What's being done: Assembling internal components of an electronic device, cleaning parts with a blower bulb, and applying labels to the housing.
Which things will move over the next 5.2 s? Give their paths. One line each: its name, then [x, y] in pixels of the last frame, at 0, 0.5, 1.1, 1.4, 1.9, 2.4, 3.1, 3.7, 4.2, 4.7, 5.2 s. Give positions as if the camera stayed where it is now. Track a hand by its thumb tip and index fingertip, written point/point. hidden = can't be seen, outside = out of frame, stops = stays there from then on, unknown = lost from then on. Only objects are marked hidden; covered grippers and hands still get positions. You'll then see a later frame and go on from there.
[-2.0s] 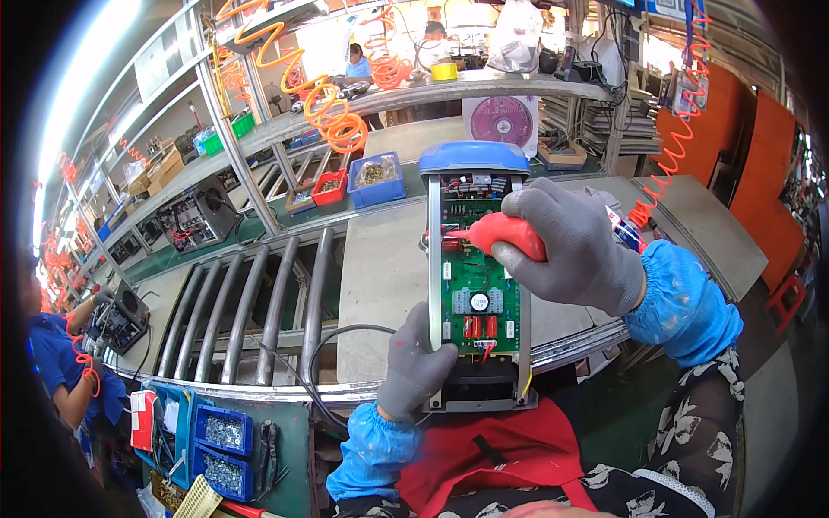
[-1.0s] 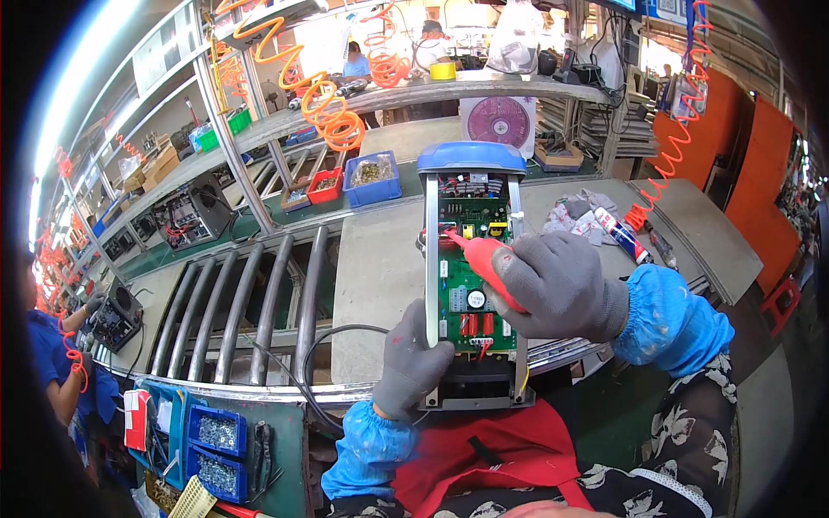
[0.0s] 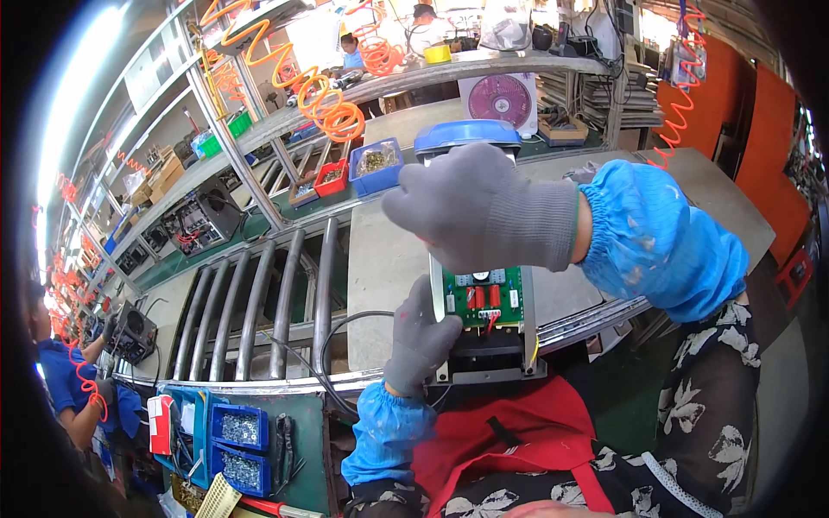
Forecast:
open electronic device with blue front panel: [482, 275] [481, 257] [465, 249] [464, 250] [465, 251] [466, 251] [471, 248] [455, 191] [473, 251] [458, 253] [471, 231]
red squeeze bottle with nozzle: [508, 209] [520, 208] [552, 251] [517, 251] [510, 252] [508, 254] [435, 253] [526, 210] [578, 185] [629, 223] [625, 238]
left hand: [453, 318]/[451, 283] [450, 316]/[445, 279] [438, 252]/[435, 248] [440, 251]/[434, 250] [441, 254]/[434, 247] [442, 254]/[438, 250] [450, 243]/[439, 246] [453, 248]/[438, 241] [444, 248]/[438, 245] [441, 248]/[440, 240] [457, 210]/[452, 215]
right hand: [439, 224]/[420, 209] [523, 209]/[535, 173] [560, 264]/[566, 231] [528, 266]/[530, 234] [521, 265]/[522, 239] [521, 268]/[520, 242] [453, 255]/[447, 236] [430, 294]/[417, 280] [599, 158]/[598, 171] [628, 233]/[639, 217] [554, 276]/[544, 275]

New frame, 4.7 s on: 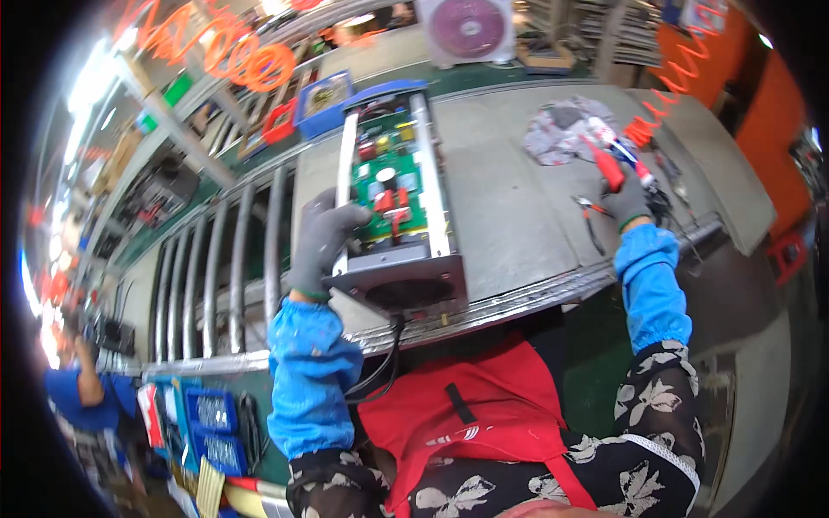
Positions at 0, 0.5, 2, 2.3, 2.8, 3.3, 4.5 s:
open electronic device with blue front panel: [395, 207] [412, 179] [386, 206] stops
red squeeze bottle with nozzle: [607, 167] [603, 189] stops
yellow sheet of round dot stickers: [209, 490] [209, 490] [209, 490] [209, 490] [209, 490] [209, 490] [377, 386]
left hand: [362, 212]/[365, 200] [386, 160]/[381, 166] [258, 421]/[254, 415] [263, 479]/[259, 473] [217, 496]/[215, 494] [298, 432]/[281, 427] [371, 389]/[372, 367]
right hand: [606, 178]/[620, 162] [509, 237]/[499, 233] [539, 291]/[537, 271] [413, 386]/[399, 375] [396, 419]/[392, 415] [380, 352]/[376, 356] [432, 391]/[419, 378]

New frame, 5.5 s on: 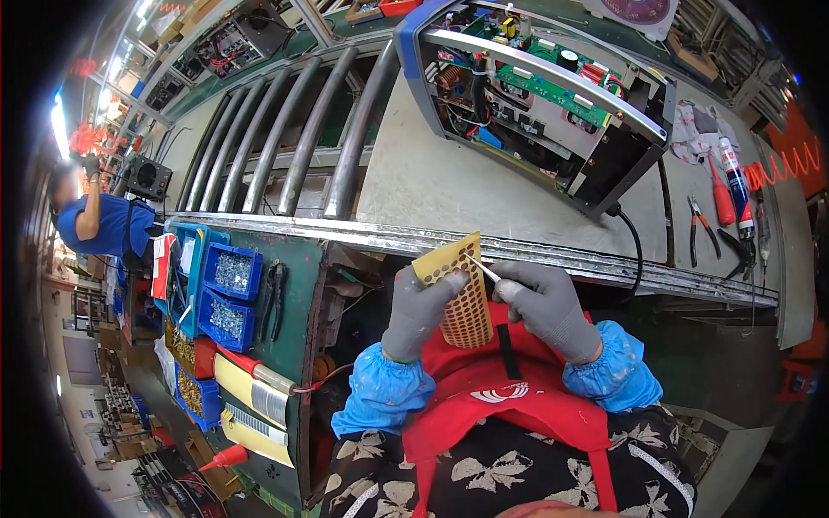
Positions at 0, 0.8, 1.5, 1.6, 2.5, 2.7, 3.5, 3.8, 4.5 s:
yellow sheet of round dot stickers: [460, 291] [494, 286] [505, 254] [517, 255] [454, 218] [498, 213] [228, 338] stops
metal tweezers: [484, 269] [527, 263] [587, 229] [593, 226] [593, 217] [597, 232] hidden hidden hidden
small round sticker: [464, 253] [508, 244] [574, 207] [582, 204] hidden hidden hidden hidden hidden
left hand: [460, 276]/[462, 257] [494, 266]/[499, 250] [484, 260]/[500, 244] [497, 254]/[519, 236] [551, 219]/[568, 198] [497, 209]/[515, 169] [185, 262]/[164, 267] [417, 119]/[414, 110] [435, 153]/[425, 140]
right hand: [506, 289]/[489, 273] [544, 284]/[529, 267] [599, 247]/[589, 237] [604, 241]/[594, 233] [603, 226]/[597, 236] [611, 242]/[601, 249] [695, 162]/[692, 136] [654, 122]/[646, 109] [586, 208]/[560, 208]

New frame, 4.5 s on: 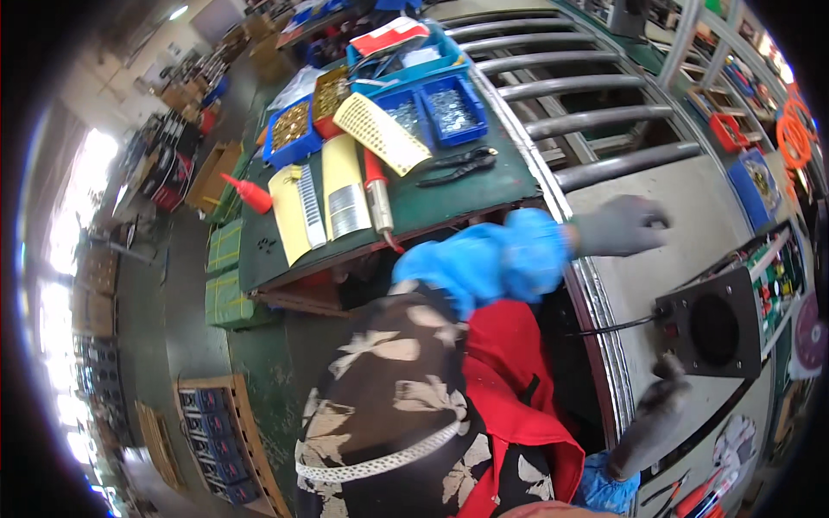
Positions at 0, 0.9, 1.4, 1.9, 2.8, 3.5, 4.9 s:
left hand: [662, 241]/[660, 224] [333, 236]/[325, 211] [335, 238]/[324, 211] [334, 236]/[322, 209] [332, 234]/[319, 207] [336, 236]/[331, 222] [618, 213]/[625, 181]
right hand: [676, 379]/[665, 360] [364, 224]/[358, 219] [353, 220]/[350, 215] [356, 218]/[357, 216] [346, 226]/[350, 233] [343, 229]/[347, 237] [710, 513]/[709, 510]

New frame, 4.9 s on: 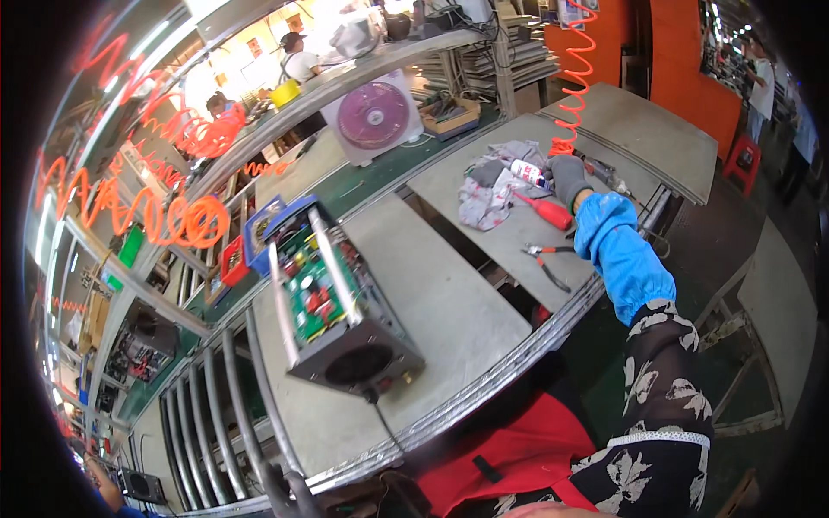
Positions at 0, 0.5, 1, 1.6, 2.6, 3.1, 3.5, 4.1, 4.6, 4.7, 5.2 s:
metal tweezers: hidden [526, 90] [528, 83] [506, 113] [427, 364] [406, 368] [401, 364] [388, 346] [367, 340] [366, 341] [372, 334]
small rectangular label: hidden [517, 78] [520, 74] [495, 104] [393, 359] [373, 362] [367, 358] [359, 344] [338, 338] [338, 339] hidden
left hand: [293, 475]/[269, 464] [267, 396]/[269, 388] [270, 400]/[262, 400] [281, 396]/[285, 387] [284, 352]/[280, 352] [318, 351]/[305, 331] [319, 353]/[305, 333] [318, 360]/[312, 332] [318, 364]/[308, 337] [319, 365]/[305, 337] [344, 338]/[310, 333]
right hand: [541, 166]/[539, 169] [525, 92]/[522, 91] [529, 90]/[526, 89] [512, 124]/[508, 125] [447, 372]/[432, 367] [426, 375]/[411, 369] [421, 371]/[404, 364] [410, 352]/[397, 348] [387, 345]/[374, 340] [387, 345]/[373, 340] [398, 341]/[385, 332]

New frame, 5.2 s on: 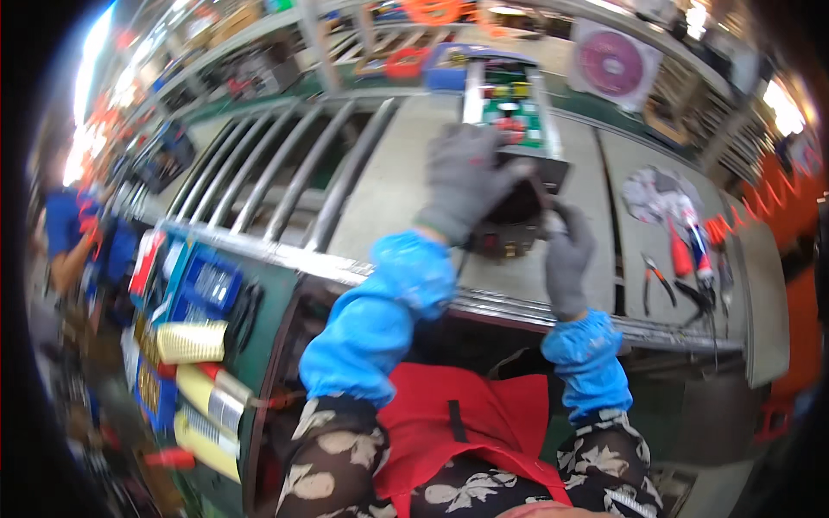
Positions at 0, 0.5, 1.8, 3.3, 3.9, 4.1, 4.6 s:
open electronic device with blue front panel: [512, 149] [511, 167] stops
metal tweezers: [540, 194] [408, 315] hidden hidden [399, 311] [432, 312] hidden
silver label sheet: [225, 408] [225, 408] [225, 408] [159, 360] [350, 341] [394, 343] [528, 302]
left hand: [531, 172]/[509, 142] [340, 313]/[327, 298] [274, 416]/[247, 404] [240, 414]/[232, 406] [320, 350]/[334, 338] [362, 339]/[372, 335] [417, 261]/[406, 234]
right hand: [552, 219]/[550, 203] [419, 322]/[407, 314] [246, 394]/[248, 390] [196, 367]/[191, 363] [394, 334]/[382, 333] [443, 295]/[412, 323] [554, 301]/[551, 294]

